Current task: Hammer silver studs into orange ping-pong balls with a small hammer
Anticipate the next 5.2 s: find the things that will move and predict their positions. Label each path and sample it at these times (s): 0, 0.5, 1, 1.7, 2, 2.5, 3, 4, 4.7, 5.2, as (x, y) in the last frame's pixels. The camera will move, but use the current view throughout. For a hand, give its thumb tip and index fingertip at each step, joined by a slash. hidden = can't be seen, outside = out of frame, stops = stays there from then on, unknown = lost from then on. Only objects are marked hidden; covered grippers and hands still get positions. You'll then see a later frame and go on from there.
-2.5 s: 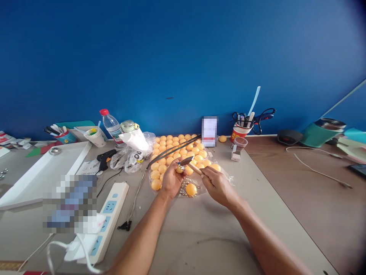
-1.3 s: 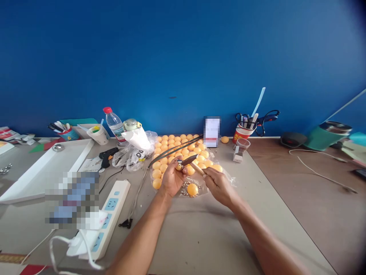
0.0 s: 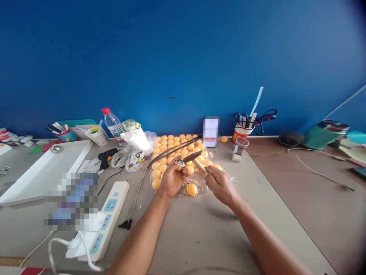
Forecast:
small hammer with wooden handle: (200, 167) (198, 168) (200, 168) (195, 172) (196, 171) (197, 171) (203, 166) (198, 170) (201, 169) (202, 169)
right hand: (207, 173)/(211, 182) (206, 174)/(210, 182) (207, 174)/(211, 182) (204, 179)/(202, 184) (204, 177)/(203, 183) (205, 177)/(205, 183) (210, 172)/(210, 180) (207, 176)/(212, 185) stops

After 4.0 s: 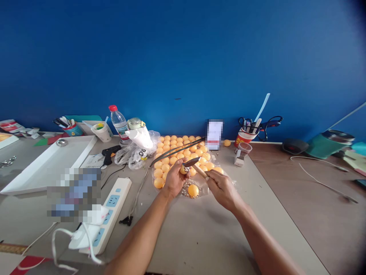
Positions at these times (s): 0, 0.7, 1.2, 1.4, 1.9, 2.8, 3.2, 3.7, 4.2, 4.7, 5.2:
left hand: (183, 161)/(187, 160) (181, 160)/(186, 159) (179, 160)/(184, 158) (179, 160)/(185, 159) (178, 160)/(184, 158) (176, 156)/(183, 162) (175, 156)/(182, 161) (175, 156)/(181, 162) (175, 156)/(181, 162) (177, 159)/(181, 162) (178, 161)/(182, 161)
right hand: (209, 177)/(214, 186) (210, 178)/(214, 188) (210, 176)/(214, 186) (209, 177)/(214, 186) (208, 178)/(211, 187) (206, 179)/(209, 188) (206, 179)/(208, 187) (205, 180)/(207, 188) stops

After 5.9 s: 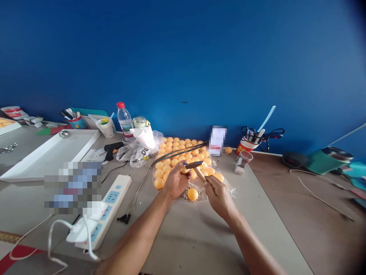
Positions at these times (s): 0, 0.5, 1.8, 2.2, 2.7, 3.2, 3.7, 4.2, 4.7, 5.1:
small hammer with wooden handle: (200, 175) (201, 175) (205, 173) (219, 166) (227, 168) (227, 172) (229, 172) (239, 189) stops
orange ping-pong ball with silver studs: (185, 169) (184, 168) (183, 167) (183, 166) (183, 165) (188, 167) (195, 174) (193, 174) (188, 169) (186, 167)
left hand: (184, 162)/(187, 162) (186, 167)/(186, 161) (180, 160)/(186, 162) (181, 162)/(185, 158) (185, 165)/(187, 159) (194, 169)/(191, 162) (197, 180)/(198, 170) (193, 177)/(194, 167) (191, 173)/(190, 164) (191, 170)/(188, 164)
right hand: (207, 182)/(210, 191) (208, 182)/(212, 191) (211, 180)/(211, 189) (222, 173)/(219, 171) (231, 174)/(229, 173) (230, 177)/(229, 176) (227, 170)/(223, 166) (196, 189)/(195, 191) (199, 184)/(197, 186) (200, 189)/(194, 192)

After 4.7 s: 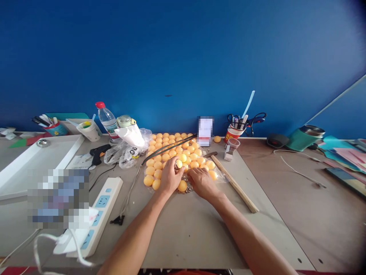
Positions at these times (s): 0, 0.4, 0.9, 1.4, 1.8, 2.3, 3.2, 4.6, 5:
orange ping-pong ball with silver studs: (178, 163) (176, 162) (175, 164) (176, 163) (176, 163) (177, 163) (185, 166) stops
left hand: (182, 167)/(180, 159) (181, 165)/(178, 158) (182, 165)/(177, 158) (182, 166)/(178, 158) (183, 164)/(179, 158) (184, 163)/(179, 158) (187, 165)/(187, 162) stops
right hand: (191, 177)/(190, 179) (192, 182)/(187, 185) (188, 181)/(185, 182) (187, 182)/(183, 182) (187, 181)/(186, 183) (192, 176)/(188, 178) (193, 169)/(193, 169) (193, 170)/(194, 173) (193, 170)/(194, 173)

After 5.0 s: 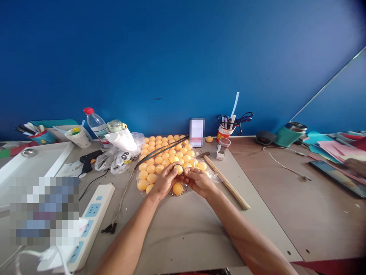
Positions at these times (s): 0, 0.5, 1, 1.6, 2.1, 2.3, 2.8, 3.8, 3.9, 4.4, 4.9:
small hammer with wooden handle: (220, 175) (220, 175) (220, 175) (220, 175) (220, 175) (220, 175) (220, 175) (220, 175) (220, 175) (209, 164) (210, 163)
orange ping-pong ball with silver studs: (178, 170) (178, 169) (178, 169) (179, 169) (179, 169) (179, 169) (176, 167) (170, 166) stops
left hand: (179, 168)/(181, 164) (179, 168)/(181, 164) (179, 168)/(182, 163) (179, 170)/(180, 164) (179, 170)/(181, 164) (179, 168)/(181, 163) (173, 164)/(177, 157) (169, 161)/(173, 158) (170, 162)/(173, 158) (174, 165)/(173, 161) (170, 163)/(173, 157)
right hand: (184, 171)/(186, 174) (184, 170)/(186, 173) (184, 171)/(186, 173) (184, 170)/(186, 174) (184, 171)/(186, 173) (183, 170)/(187, 173) (184, 170)/(187, 172) (199, 162)/(200, 162) (207, 159)/(206, 159) (213, 166)/(214, 165) (214, 166)/(213, 166)

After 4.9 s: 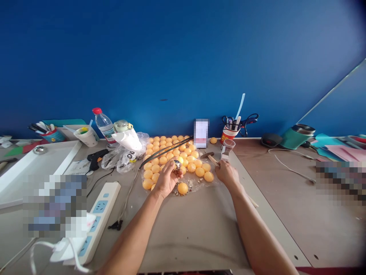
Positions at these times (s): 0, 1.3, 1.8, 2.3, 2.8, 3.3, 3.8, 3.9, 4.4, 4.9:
small hammer with wooden handle: (215, 163) (186, 165) (181, 167) (182, 166) (179, 169) (184, 165) (180, 168) (181, 166) (183, 165) (205, 159)
left hand: (175, 162)/(178, 156) (169, 159)/(173, 159) (166, 157)/(173, 163) (161, 156)/(174, 163) (164, 158)/(175, 167) (164, 158)/(176, 163) (163, 157)/(174, 163) (163, 157)/(174, 164) (164, 157)/(175, 164) (168, 157)/(174, 156)
right hand: (219, 166)/(218, 166) (193, 171)/(196, 177) (191, 173)/(194, 179) (191, 173)/(194, 179) (190, 174)/(193, 180) (193, 171)/(196, 177) (192, 174)/(197, 180) (192, 173)/(198, 180) (193, 172)/(200, 179) (211, 163)/(210, 161)

